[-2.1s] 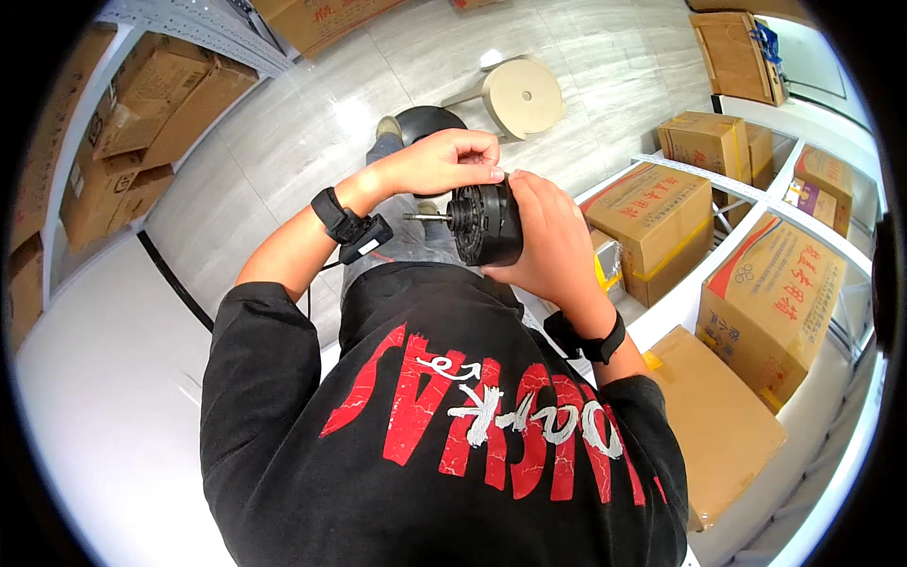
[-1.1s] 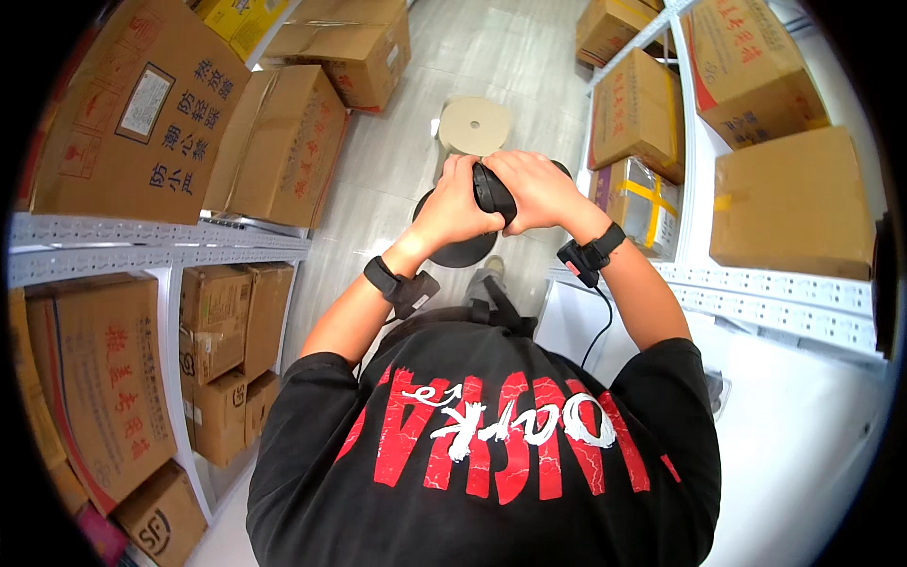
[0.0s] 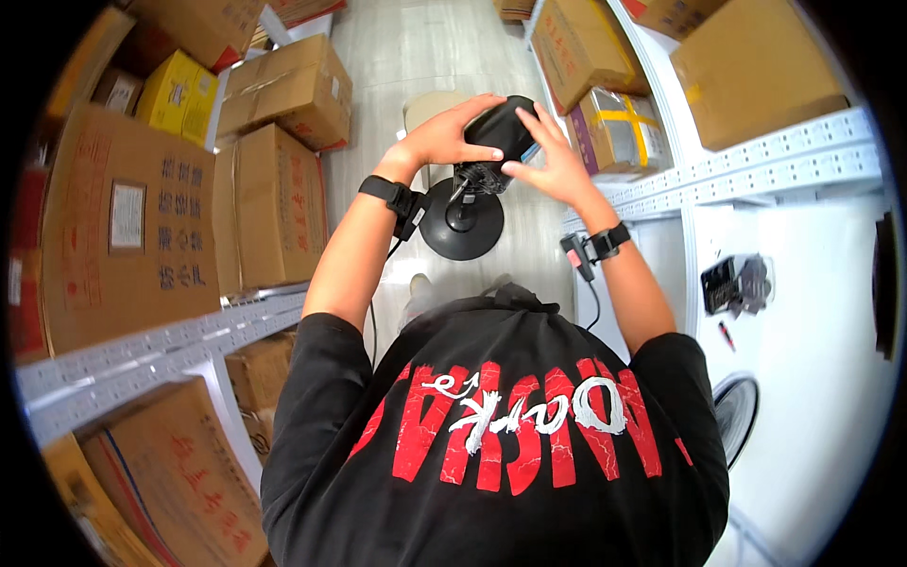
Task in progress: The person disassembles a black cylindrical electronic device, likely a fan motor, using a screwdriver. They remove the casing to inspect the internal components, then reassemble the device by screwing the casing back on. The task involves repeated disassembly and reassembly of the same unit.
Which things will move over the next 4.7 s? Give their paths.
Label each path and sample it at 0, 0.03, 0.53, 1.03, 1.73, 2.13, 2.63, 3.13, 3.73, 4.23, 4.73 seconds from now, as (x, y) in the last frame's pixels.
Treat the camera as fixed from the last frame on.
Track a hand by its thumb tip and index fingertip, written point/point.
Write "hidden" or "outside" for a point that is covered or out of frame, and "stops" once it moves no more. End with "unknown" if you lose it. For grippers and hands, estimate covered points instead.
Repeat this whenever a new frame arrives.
black pedestal fan with cylindrical motor housing: (496, 136) (499, 137) (513, 116) (504, 108) (499, 129) (490, 130) (477, 124) (478, 128) (482, 130) stops
left hand: (498, 155)/(501, 101) (499, 154)/(505, 105) (527, 93)/(513, 77) (511, 78)/(502, 70) (507, 116)/(493, 83) (531, 135)/(504, 77) (523, 116)/(482, 90) (521, 123)/(482, 81) (529, 124)/(489, 81) stops
right hand: (507, 171)/(520, 109) (501, 174)/(518, 114) (515, 119)/(524, 79) (510, 99)/(514, 68) (515, 162)/(503, 165) (505, 165)/(502, 166) (499, 150)/(493, 157) (497, 161)/(494, 164) (513, 145)/(499, 154) (515, 152)/(499, 160) (517, 143)/(512, 154)

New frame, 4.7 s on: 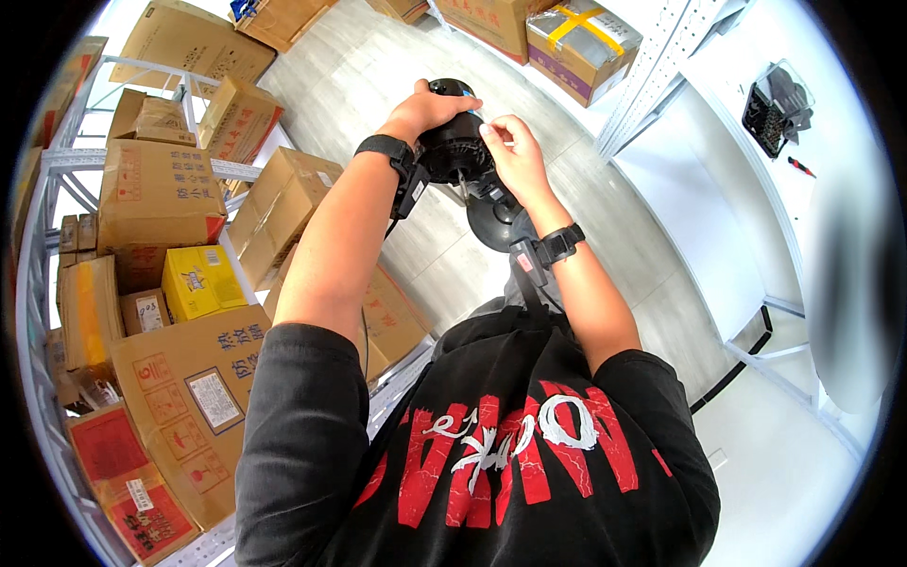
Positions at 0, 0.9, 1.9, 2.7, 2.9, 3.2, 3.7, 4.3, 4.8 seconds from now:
black pedestal fan with cylindrical motor housing: (453, 135) (460, 144) (450, 130) (460, 138) (474, 138) (472, 139) (483, 161) (490, 175) (488, 169)
left hand: (483, 107)/(422, 91) (487, 119)/(433, 92) (423, 150)/(428, 162) (464, 163)/(439, 192) (469, 163)/(447, 191) (466, 170)/(461, 179) (486, 213)/(474, 186) (500, 239)/(477, 188) (491, 228)/(477, 187)
right hand: (484, 126)/(490, 137) (477, 132)/(488, 142) (463, 153)/(483, 131) (487, 168)/(509, 145) (492, 151)/(515, 146) (492, 164)/(503, 160) (506, 205)/(500, 171) (515, 228)/(503, 174) (509, 223)/(509, 177)

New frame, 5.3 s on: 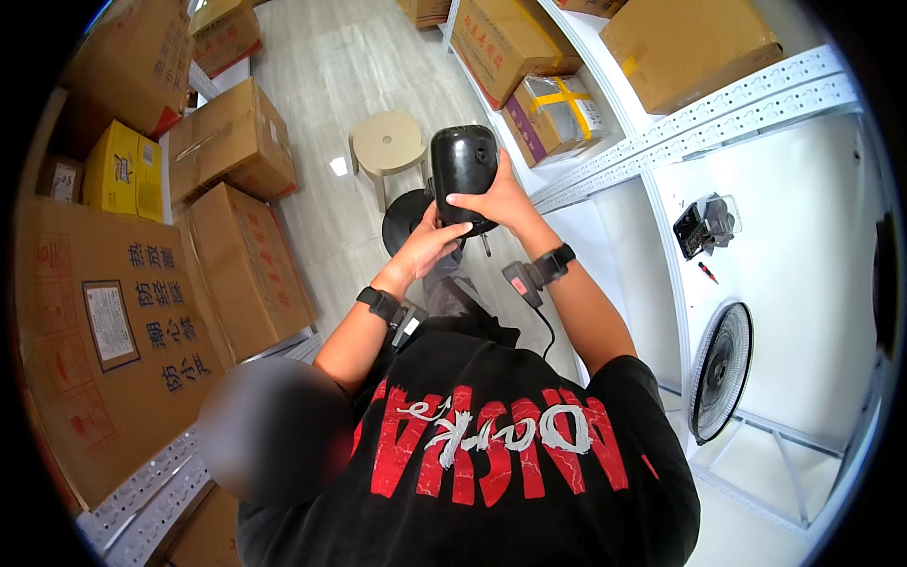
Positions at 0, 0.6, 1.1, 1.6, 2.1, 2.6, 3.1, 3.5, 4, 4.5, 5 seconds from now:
black pedestal fan with cylindrical motor housing: (463, 174) (473, 169) (472, 173) (481, 174) (495, 173) (464, 141) (459, 142) (467, 144) (463, 144) (470, 145) (479, 144)
left hand: (464, 221)/(455, 203) (473, 202)/(459, 191) (477, 210)/(452, 199) (442, 200)/(413, 185) (483, 160)/(423, 106) (454, 114)/(386, 98) (441, 118)/(380, 107) (450, 114)/(387, 107) stops
right hand: (450, 197)/(499, 151) (473, 168)/(499, 158) (478, 174)/(503, 155) (487, 186)/(478, 182) (450, 214)/(463, 187) (440, 187)/(443, 164) (443, 169)/(444, 175) (450, 171)/(450, 177) (441, 176)/(444, 184) (453, 177)/(458, 181) (472, 159)/(469, 154)

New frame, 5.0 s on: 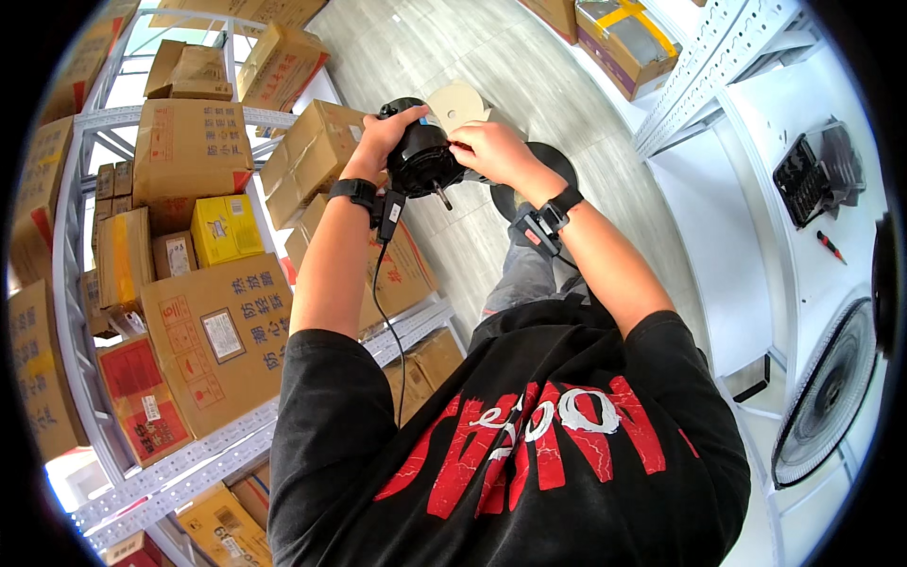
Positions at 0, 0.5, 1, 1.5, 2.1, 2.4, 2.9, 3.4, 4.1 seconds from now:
black pedestal fan with cylindrical motor housing: (419, 149) (419, 152) (444, 150) (444, 150) (428, 148) stops
red and black screwdriver: (830, 247) (830, 247) (830, 247) (750, 221) (529, 194) (491, 173) (484, 172) (480, 173) (470, 166)
left hand: (428, 109)/(381, 122) (413, 110)/(400, 122) (346, 134)/(345, 129) (309, 151)/(334, 151) (421, 149)/(422, 118) (436, 151)/(438, 125) stops
right hand: (453, 150)/(454, 143) (440, 155)/(442, 151) (765, 173)/(764, 173) (821, 237)/(825, 240) (543, 210)/(536, 180) (502, 188)/(494, 162) (496, 186)/(487, 163) (494, 187)/(484, 166) (483, 180)/(473, 162)

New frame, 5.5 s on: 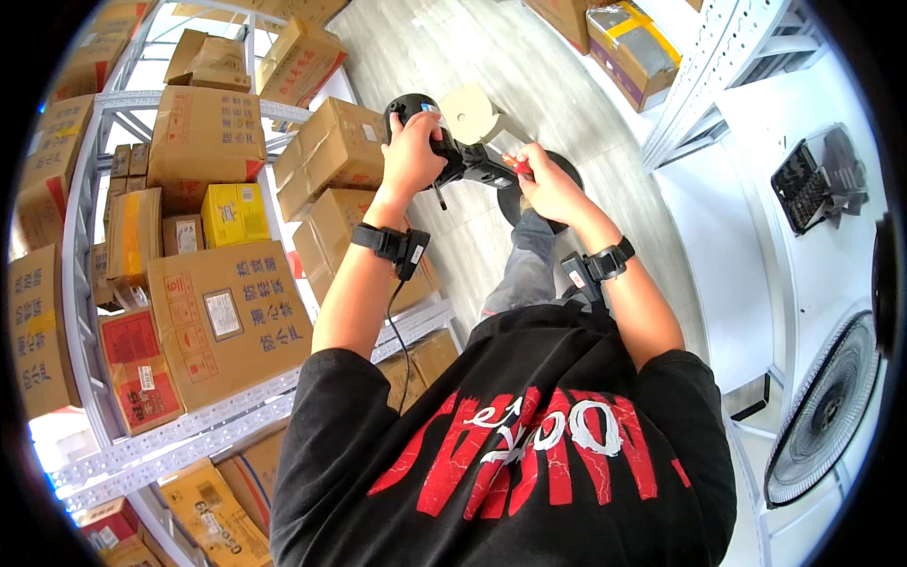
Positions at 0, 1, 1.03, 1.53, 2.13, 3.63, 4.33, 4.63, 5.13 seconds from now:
red and black screwdriver: (522, 169) (459, 140) (459, 140) (464, 162) (466, 160) (469, 139) (471, 161) (469, 147) (461, 144)
left hand: (438, 158)/(432, 141) (440, 148)/(422, 137) (439, 148)/(421, 138) (446, 165)/(427, 152) (447, 170)/(427, 157) (433, 99)/(394, 102) (446, 110)/(412, 103) (442, 103)/(407, 105) (442, 104)/(405, 110)
right hand: (515, 179)/(517, 160) (445, 160)/(452, 145) (445, 160)/(452, 145) (450, 171)/(457, 151) (451, 176)/(464, 154) (452, 151)/(472, 149) (448, 168)/(476, 159) (448, 158)/(477, 149) (449, 156)/(468, 144)

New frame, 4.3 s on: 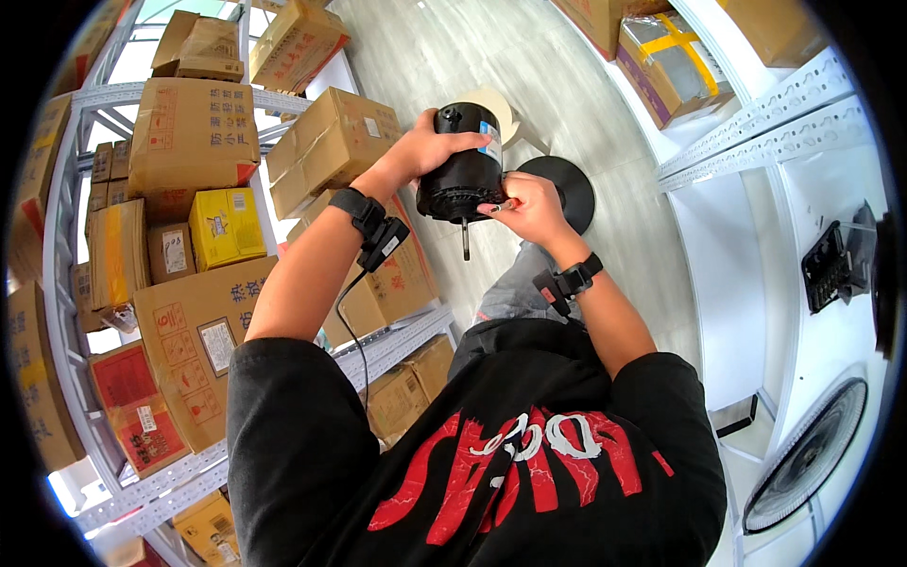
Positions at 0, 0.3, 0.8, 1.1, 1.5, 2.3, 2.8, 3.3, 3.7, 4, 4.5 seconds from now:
red and black screwdriver: (506, 206) (505, 190) (498, 186) (501, 192) (510, 184) (515, 191) (512, 191) (745, 321) (753, 364) (775, 360) (799, 365)
small metal screwdriver bit: hidden hidden hidden hidden hidden hidden hidden (744, 276) (756, 318) (767, 320) (786, 337)
left hand: (481, 141)/(434, 119) (478, 133)/(429, 122) (478, 135)/(427, 128) (484, 137)/(432, 124) (470, 123)/(415, 128) (478, 129)/(425, 134) (474, 126)/(436, 125) (437, 126)/(431, 106) (768, 353)/(770, 348) (787, 334)/(783, 336) (804, 337)/(803, 340)
right hand: (479, 212)/(512, 202) (481, 202)/(515, 192) (483, 199)/(506, 187) (479, 201)/(514, 190) (482, 203)/(489, 188) (486, 206)/(501, 206) (488, 204)/(512, 204) (729, 329)/(738, 308) (742, 373)/(751, 358) (773, 362)/(766, 362) (793, 352)/(792, 351)

